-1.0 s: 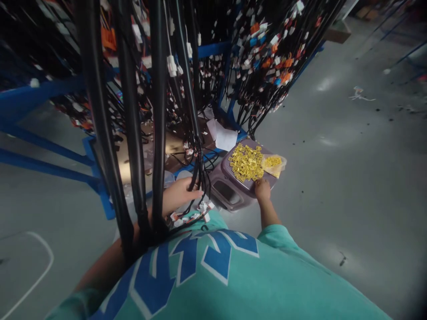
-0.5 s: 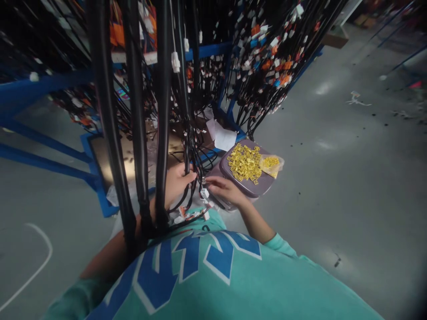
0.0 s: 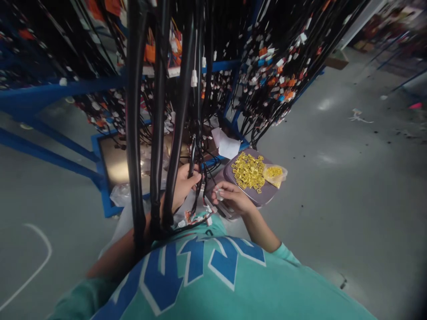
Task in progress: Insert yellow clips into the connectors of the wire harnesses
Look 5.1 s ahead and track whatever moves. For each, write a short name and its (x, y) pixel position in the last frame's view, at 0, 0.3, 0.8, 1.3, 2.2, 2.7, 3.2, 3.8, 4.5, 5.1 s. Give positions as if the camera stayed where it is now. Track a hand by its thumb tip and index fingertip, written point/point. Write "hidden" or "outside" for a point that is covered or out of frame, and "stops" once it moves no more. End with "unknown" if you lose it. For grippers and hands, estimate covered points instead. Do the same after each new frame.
black wire harness with white connectors: (194, 160) (195, 162) (195, 162) (203, 167) (200, 170) (199, 167) (204, 164) (192, 167) (201, 163) (207, 166)
bunch of thick black wire harnesses: (157, 142) (157, 139) (158, 145) (159, 146) (158, 145) (158, 141) (161, 141) (150, 139) (150, 135) (149, 123)
left hand: (204, 175)/(200, 170) (205, 177)/(201, 171) (202, 173)/(198, 165) (200, 178)/(197, 166) (211, 192)/(215, 187) (206, 189)/(206, 187) (194, 178)/(197, 166) (198, 182)/(200, 181) (203, 188)/(210, 181) (208, 187)/(214, 182)
right hand: (219, 193)/(215, 192) (220, 198)/(216, 197) (194, 200)/(199, 203) (208, 178)/(207, 183) (223, 173)/(228, 184) (207, 177)/(207, 179) (214, 155)/(212, 157) (202, 160)/(195, 172) (200, 175)/(189, 164) (217, 169)/(210, 169)

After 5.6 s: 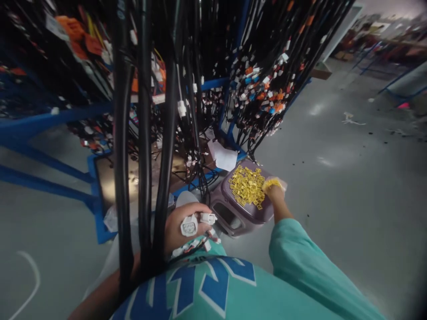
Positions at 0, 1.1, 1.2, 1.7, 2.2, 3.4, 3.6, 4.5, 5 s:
black wire harness with white connectors: (199, 191) (193, 186) (193, 187) (191, 188) (190, 189) (192, 196) (192, 194) (204, 183) (202, 183)
small yellow clip: hidden (254, 184) (237, 193) (208, 213) (202, 211) hidden hidden hidden hidden
left hand: (209, 225)/(209, 217) (204, 212)/(203, 203) (205, 214)/(203, 205) (201, 216)/(201, 206) (202, 216)/(201, 206) (203, 222)/(207, 219) (201, 214)/(204, 211) (208, 215)/(211, 208) (206, 217)/(214, 207)

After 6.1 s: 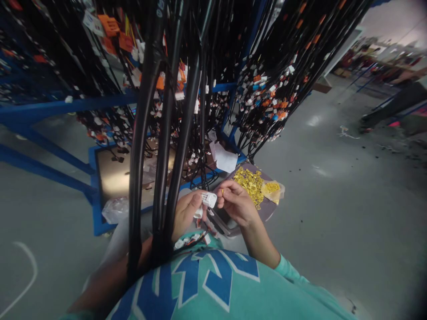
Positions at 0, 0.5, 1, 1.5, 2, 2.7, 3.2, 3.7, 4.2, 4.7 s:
black wire harness with white connectors: (204, 178) (202, 177) (201, 176) (206, 173) (219, 174) (217, 176) (215, 175) (211, 174) stops
small yellow clip: (222, 189) (218, 196) (216, 199) (254, 184) hidden hidden hidden hidden hidden hidden
left hand: (202, 193)/(212, 200) (195, 192)/(209, 200) (201, 194)/(209, 191) (207, 197)/(208, 190) (219, 201)/(215, 189) (219, 203)/(214, 191) (216, 200)/(212, 193) (215, 200)/(211, 193) (212, 199)/(210, 195) (211, 199)/(209, 195)
right hand: (224, 192)/(222, 188) (218, 197)/(219, 193) (217, 201)/(219, 199) (249, 179)/(246, 182) unknown

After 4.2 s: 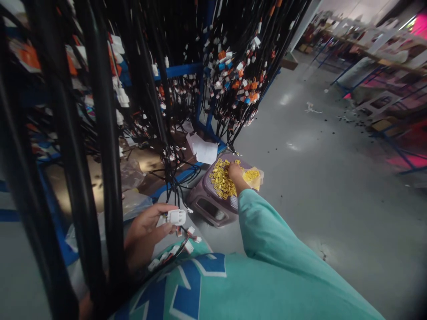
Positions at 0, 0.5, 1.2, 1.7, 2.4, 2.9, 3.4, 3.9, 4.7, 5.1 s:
black wire harness with white connectors: (172, 188) (170, 189) (164, 188) (159, 193) (158, 194) (159, 197) (157, 199) (161, 199) (157, 204) (156, 205)
bunch of thick black wire harnesses: (77, 173) (74, 175) (84, 176) (85, 174) (82, 173) (81, 174) (80, 174) (85, 172) (92, 178) (93, 175)
large yellow clip: hidden hidden (201, 194) (189, 212) (182, 220) (172, 229) (171, 229) (178, 231) hidden hidden
left hand: (177, 221)/(176, 212) (175, 221)/(175, 213) (172, 225)/(177, 209) (170, 228)/(175, 209) (160, 225)/(174, 210) (158, 229)/(173, 212) (156, 230)/(174, 215) (166, 232)/(180, 219) (170, 242)/(183, 224) (167, 241)/(182, 222)
right hand: (228, 168)/(230, 166) (227, 170)/(230, 166) (199, 200)/(198, 189) (185, 217)/(185, 208) (180, 226)/(177, 216) (170, 238)/(169, 225) (173, 230)/(172, 226) (172, 234)/(170, 222) (175, 243)/(170, 229) (177, 242)/(167, 227)

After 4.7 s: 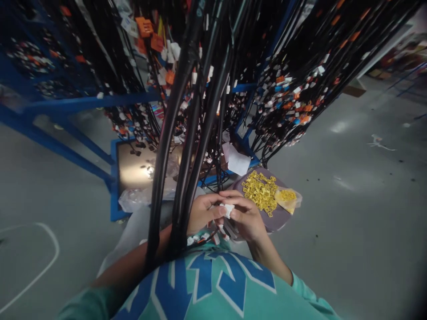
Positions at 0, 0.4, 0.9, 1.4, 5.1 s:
black wire harness with white connectors: (219, 181) (218, 182) (218, 180) (220, 174) (217, 171)
left hand: (229, 209)/(230, 206) (227, 207)/(230, 204) (224, 203)/(227, 204) (217, 186)/(225, 189) (181, 214)/(187, 208)
right hand: (230, 213)/(226, 203) (230, 213)/(223, 200) (228, 209)/(219, 200) (234, 195)/(223, 182) (221, 177)/(214, 177)

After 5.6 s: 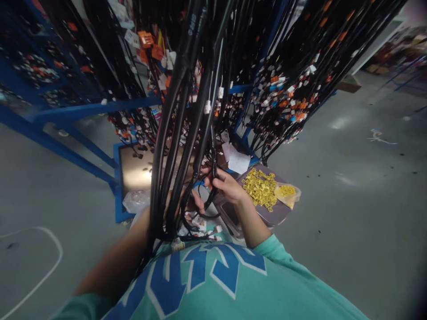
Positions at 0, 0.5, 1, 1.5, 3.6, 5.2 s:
black wire harness with white connectors: (213, 169) (216, 173) (219, 176) (217, 175) (208, 185) (224, 170)
bunch of thick black wire harnesses: (180, 149) (178, 151) (175, 151) (175, 151) (180, 158) (176, 156)
left hand: (190, 200)/(201, 200) (196, 190)/(207, 191) (193, 185)/(189, 197) (193, 186)/(189, 196) (207, 196)/(202, 189) (194, 195)/(202, 199)

